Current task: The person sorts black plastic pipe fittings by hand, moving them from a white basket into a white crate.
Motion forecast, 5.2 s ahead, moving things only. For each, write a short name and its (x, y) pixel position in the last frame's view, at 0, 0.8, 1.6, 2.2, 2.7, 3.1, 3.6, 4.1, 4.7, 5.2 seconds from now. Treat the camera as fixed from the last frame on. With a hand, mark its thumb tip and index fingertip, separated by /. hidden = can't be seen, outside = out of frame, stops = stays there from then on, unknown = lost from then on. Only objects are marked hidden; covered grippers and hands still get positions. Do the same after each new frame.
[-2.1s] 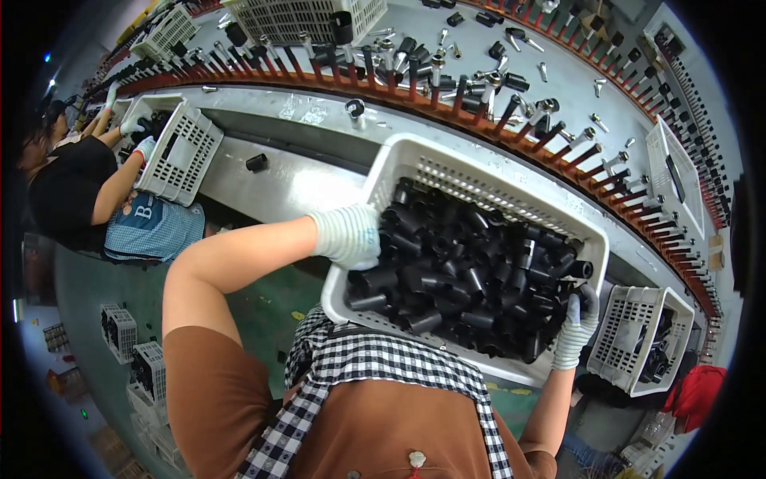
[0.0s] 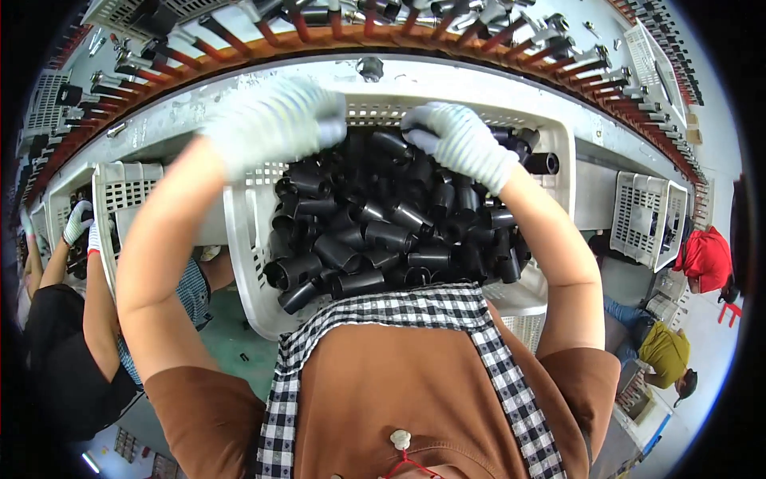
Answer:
black pipe fitting: hidden hidden (380, 87) (78, 41) hidden hidden hidden hidden hidden hidden
black pipe fitting: hidden hidden hidden hidden hidden (140, 179) (84, 61) hidden hidden hidden
black pipe fitting: hidden hidden hidden hidden hidden (107, 172) (220, 258) outside hidden hidden
left hand: (329, 127)/(325, 108) (320, 250)/(344, 164) (308, 185)/(281, 153) (163, 191)/(157, 147) (159, 189)/(174, 162) (138, 179)/(141, 162) (74, 52)/(75, 54) (86, 61)/(78, 60) (186, 164)/(192, 152) (218, 155)/(213, 143)
right hand: (406, 135)/(400, 121) (374, 168)/(373, 165) (385, 98)/(387, 73) (69, 53)/(82, 34) (68, 70)/(71, 57) (91, 149)/(97, 122) (213, 285)/(220, 254) (140, 5)/outside (163, 123)/(164, 102) (259, 143)/(256, 126)

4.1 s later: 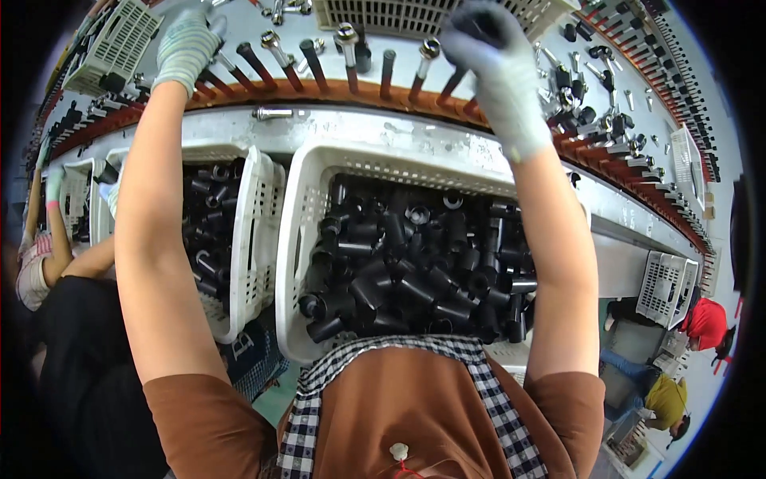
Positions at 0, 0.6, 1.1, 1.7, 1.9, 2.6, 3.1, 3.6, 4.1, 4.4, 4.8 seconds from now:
black pipe fitting: hidden hidden hidden (323, 3) (277, 13) hidden hidden hidden hidden hidden hidden
left hand: (225, 21)/(209, 13) (344, 211)/(345, 199) (364, 207)/(351, 191) outside (299, 10)/(286, 17) (200, 26)/(175, 27) (361, 263)/(353, 227) (377, 325)/(376, 285) (358, 318)/(367, 267) (414, 277)/(419, 239) (404, 232)/(391, 203)
right hand: (453, 38)/(458, 22) (369, 169)/(371, 144) (440, 219)/(433, 200) (447, 226)/(443, 218) (457, 226)/(452, 218) (368, 20)/(379, 19) (524, 32)/(534, 14) (461, 39)/outside (527, 295)/(547, 240) (499, 277)/(514, 234) (506, 289)/(514, 269)

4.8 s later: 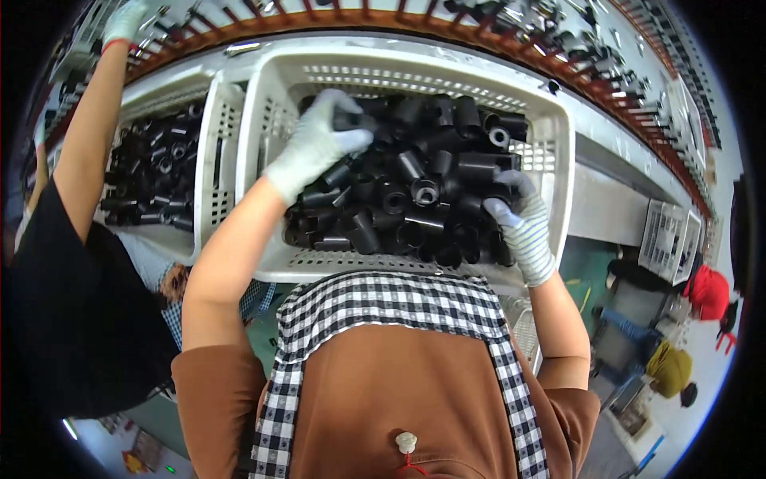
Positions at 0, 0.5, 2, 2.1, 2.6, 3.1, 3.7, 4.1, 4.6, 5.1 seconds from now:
black pipe fitting: (353, 122) (270, 59) hidden hidden hidden hidden hidden hidden hidden hidden
black pipe fitting: (500, 195) (486, 155) hidden hidden hidden hidden hidden hidden hidden hidden
black pipe fitting: hidden hidden hidden hidden (404, 112) outside outside outside outside hidden
black pipe fitting: hidden hidden hidden hidden (427, 144) (446, 92) outside outside outside outside
black pipe fitting: hidden hidden hidden hidden hidden hidden hidden hidden (377, 87) outside
left hand: (368, 138)/(355, 113) (279, 58)/(273, 41) (349, 160)/(357, 144) (339, 165)/(346, 149) (400, 113)/(398, 91) outside (294, 28)/outside (345, 169)/(343, 144) (392, 103)/(383, 90) outside
right hand: (487, 201)/(494, 179) (501, 167)/(496, 167) (466, 170)/(457, 138) (471, 182)/(463, 146) (426, 167)/(441, 140) (400, 153)/(403, 118) outside outside (426, 145)/(431, 131) (570, 50)/(586, 33)

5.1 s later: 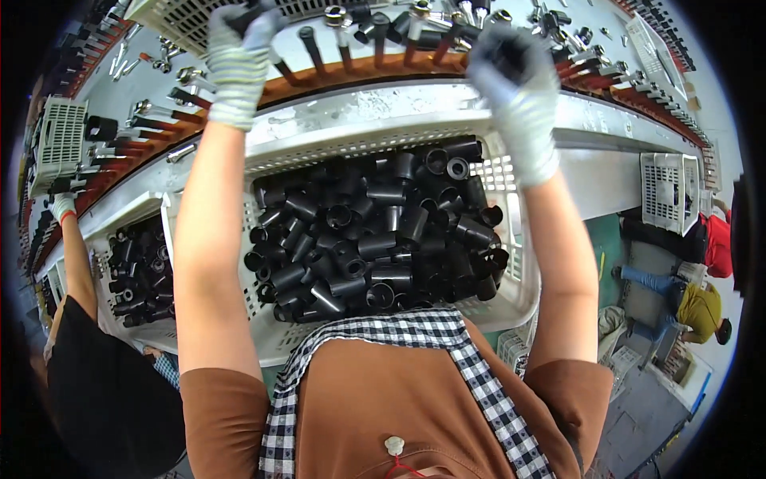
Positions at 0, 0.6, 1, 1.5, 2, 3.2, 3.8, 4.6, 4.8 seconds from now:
black pipe fitting: (249, 18) (160, 75) (118, 107) (118, 107) (118, 107) hidden hidden hidden hidden
black pipe fitting: (509, 57) (375, 26) (287, 27) (207, 44) (207, 44) (207, 44) hidden hidden hidden
black pipe fitting: hidden hidden (341, 211) (351, 181) outside (149, 85) (95, 125) hidden hidden
black pipe fitting: hidden hidden hidden hidden (429, 132) outside (105, 167) stops
left hand: (256, 19)/(238, 16) (194, 68)/(160, 67) (341, 228)/(339, 210) (353, 175)/(339, 166) outside (163, 84)/(135, 75) (204, 211)/(191, 183) (237, 231)/(208, 195) (352, 228)/(338, 199)
right hand: (467, 59)/(484, 28) outside (442, 168)/(451, 154) (394, 172)/(405, 164) (437, 150)/(439, 143) (386, 17)/outside outside (463, 173)/(467, 151) (435, 197)/(444, 180)

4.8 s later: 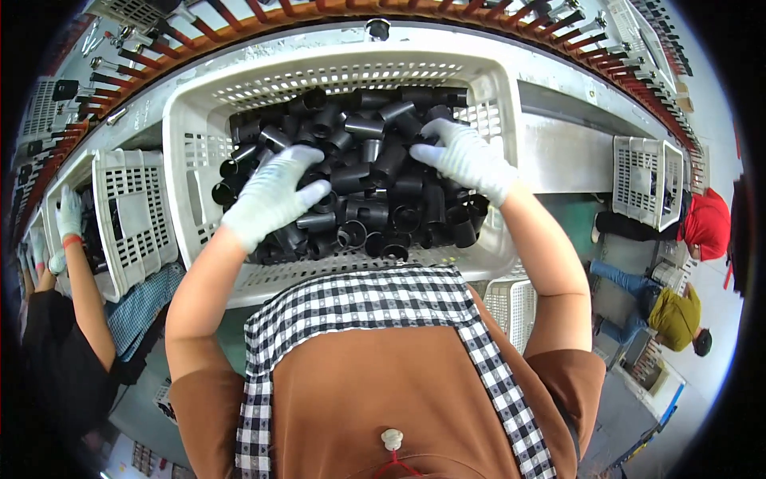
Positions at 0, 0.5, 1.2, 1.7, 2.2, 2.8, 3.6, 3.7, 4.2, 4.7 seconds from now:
black pipe fitting: hidden hidden outside (112, 32) (38, 125) (38, 125) hidden hidden hidden hidden
black pipe fitting: hidden hidden (428, 117) outside hidden hidden hidden hidden hidden hidden
black pipe fitting: hidden hidden hidden hidden hidden hidden hidden hidden (339, 192) (344, 141)
left hand: (319, 182)/(305, 151) (290, 218)/(286, 200) outside (131, 40)/(91, 39) (191, 94)/(169, 68) (215, 106)/(212, 77) (293, 149)/(274, 133) (305, 151)/(279, 129) (308, 159)/(299, 147) outside
right hand: (418, 153)/(426, 139) (362, 211)/(359, 184) (423, 132)/(431, 123) outside outside outside (323, 125)/(332, 115) (318, 123)/(326, 116) (377, 201)/(358, 197) (344, 169)/(359, 151)

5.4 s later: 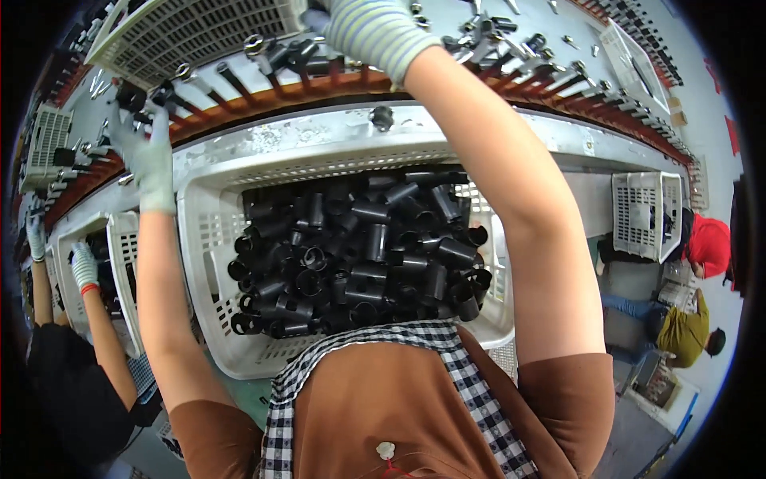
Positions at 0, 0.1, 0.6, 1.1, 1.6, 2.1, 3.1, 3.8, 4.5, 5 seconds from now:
white plastic basket of fittings: (353, 257) (353, 257) (353, 247) (349, 243) (358, 231) (335, 248) (323, 255) stops
black pipe fitting: hidden hidden hidden hidden hidden hidden (266, 239) (183, 74) (111, 117) (111, 117)
black pipe fitting: hidden hidden hidden hidden hidden hidden hidden (330, 140) (369, 43) hidden
left hand: (161, 108)/(116, 107) (181, 150)/(132, 138) (210, 301)/(181, 281) (213, 285)/(195, 267) (226, 260)/(211, 239) (215, 268)/(202, 245) (264, 233)/(272, 219) (186, 57)/(193, 63) (192, 205)/(164, 177) (228, 216)/(229, 197)
right hand: (314, 14)/(323, 2) (325, 25)/outside outside (500, 176)/(524, 147) (513, 255)/(503, 239) (506, 261)/(501, 234) (352, 240)/(360, 224) (327, 150)/(342, 149) (348, 38)/(356, 10) (374, 18)/(375, 4)

